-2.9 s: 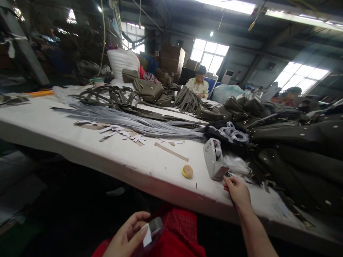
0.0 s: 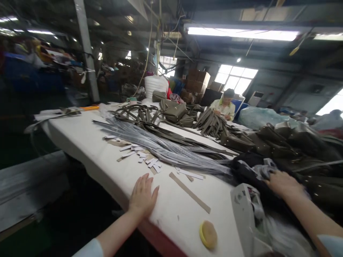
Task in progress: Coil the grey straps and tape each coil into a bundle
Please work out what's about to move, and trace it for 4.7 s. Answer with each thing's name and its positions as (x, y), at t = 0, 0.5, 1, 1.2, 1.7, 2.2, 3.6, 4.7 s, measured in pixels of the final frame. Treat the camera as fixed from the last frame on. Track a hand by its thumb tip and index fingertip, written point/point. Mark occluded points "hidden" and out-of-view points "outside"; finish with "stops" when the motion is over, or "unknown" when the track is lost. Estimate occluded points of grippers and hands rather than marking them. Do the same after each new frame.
grey strap in clear sleeve: hidden hidden (167, 153) (169, 151) (119, 166) (42, 228) outside outside
left hand: (156, 187)/(153, 179) (155, 190)/(154, 180) (157, 190)/(154, 182) (158, 191)/(154, 182) (109, 166)/(139, 175) (19, 210)/(52, 209) outside outside
right hand: (264, 170)/(269, 173) (194, 168)/(195, 170) (201, 165)/(198, 165) (202, 158)/(202, 159) (176, 206)/(176, 205) outside outside outside

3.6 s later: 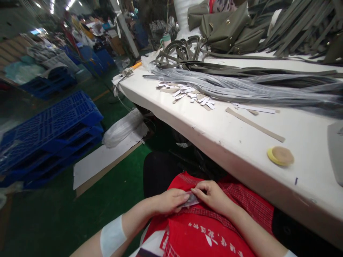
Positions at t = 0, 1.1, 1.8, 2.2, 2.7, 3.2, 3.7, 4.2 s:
grey strap in clear sleeve: (190, 199) (192, 187) (199, 166) (170, 168) (193, 172) (194, 162) (175, 163) (192, 166)
left hand: (192, 196)/(184, 207) (189, 186)/(190, 203) (197, 177)/(201, 184) (158, 153)/(171, 144) (184, 163)/(200, 185) (182, 163)/(184, 173) (150, 145)/(184, 151) (183, 161)/(187, 181)
right hand: (192, 189)/(196, 201) (196, 191)/(195, 191) (211, 155)/(214, 166) (173, 213)/(184, 219) (198, 174)/(189, 161) (210, 163)/(207, 152) (181, 179)/(175, 182) (205, 161)/(200, 147)

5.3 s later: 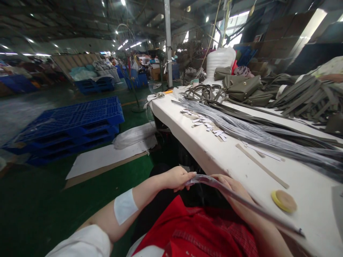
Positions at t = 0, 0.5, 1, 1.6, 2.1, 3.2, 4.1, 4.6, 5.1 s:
grey strap in clear sleeve: (204, 181) (191, 177) (201, 184) (204, 188) (213, 238) (197, 222) (196, 222) (199, 222) (202, 221)
left hand: (198, 173)/(188, 191) (190, 169)/(183, 189) (193, 163)/(206, 182) (202, 175)/(206, 175) (217, 222)/(216, 212) (203, 203)/(207, 215) (203, 205)/(208, 216) unknown
right hand: (218, 179)/(209, 180) (237, 181)/(241, 170) (208, 188)/(197, 187) (204, 196)/(203, 192) (216, 228)/(214, 229) (200, 227)/(202, 220) (213, 214)/(211, 202) (270, 153)/(265, 150) (269, 153)/(266, 153)

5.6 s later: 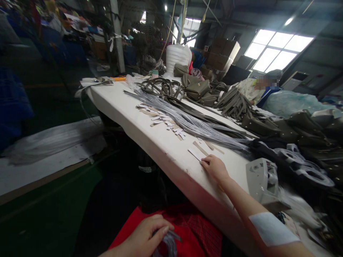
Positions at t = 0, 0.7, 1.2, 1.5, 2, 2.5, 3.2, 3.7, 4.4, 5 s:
grey strap in clear sleeve: (166, 244) (158, 250) outside outside (160, 254) (159, 254) (160, 253) outside outside outside
long brown and white paper strip: hidden (208, 149) (202, 206) (217, 162) (211, 142) (208, 147) (210, 150) stops
short white paper strip: hidden hidden (209, 158) hidden hidden hidden (179, 210) (167, 248) (176, 231) (177, 240)
left hand: (170, 228)/(174, 235) (166, 222)/(171, 230) (169, 233)/(176, 240) (171, 232)/(176, 239) (169, 225)/(174, 232) (169, 225)/(174, 235) (167, 224)/(174, 230) (168, 235)/(177, 238) (172, 247)/outside (175, 253)/(182, 256)
right hand: (202, 160)/(202, 162) (217, 157)/(214, 156) (235, 220)/(236, 223) (240, 168)/(238, 165) (231, 149)/(229, 147) (217, 152)/(216, 150) (195, 206)/(198, 212) (170, 256)/outside (170, 227)/(170, 225) (171, 229)/(170, 238)

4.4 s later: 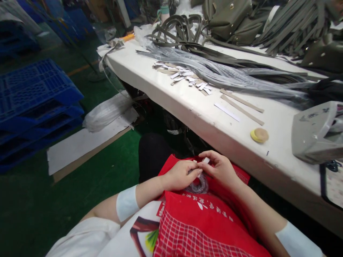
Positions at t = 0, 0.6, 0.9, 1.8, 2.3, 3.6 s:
grey strap in clear sleeve: (198, 183) (202, 183) (200, 181) (201, 181) (195, 170) (217, 163)
short white paper strip: (204, 162) (206, 167) (203, 164) (201, 171) (200, 162) (215, 162)
left hand: (202, 171)/(201, 178) (205, 174)/(210, 176) (203, 167)/(205, 174) (206, 175)/(203, 167) (206, 169)/(205, 162) (220, 159)/(217, 157)
right hand: (200, 160)/(199, 160) (200, 161)/(200, 167) (203, 162)/(200, 169) (201, 172)/(204, 172) (207, 171)/(199, 162) outside

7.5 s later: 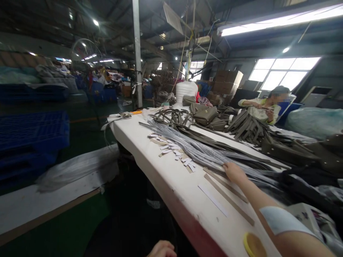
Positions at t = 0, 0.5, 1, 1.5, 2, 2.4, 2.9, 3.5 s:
grey strap in clear sleeve: (196, 152) (203, 151) (193, 149) (100, 188) (110, 209) outside outside outside
right hand: (223, 167)/(224, 168) (232, 163)/(234, 164) (224, 161)/(224, 162) (201, 232)/(208, 228) (148, 202)/(151, 214) (158, 229)/(155, 235) (168, 254)/outside outside

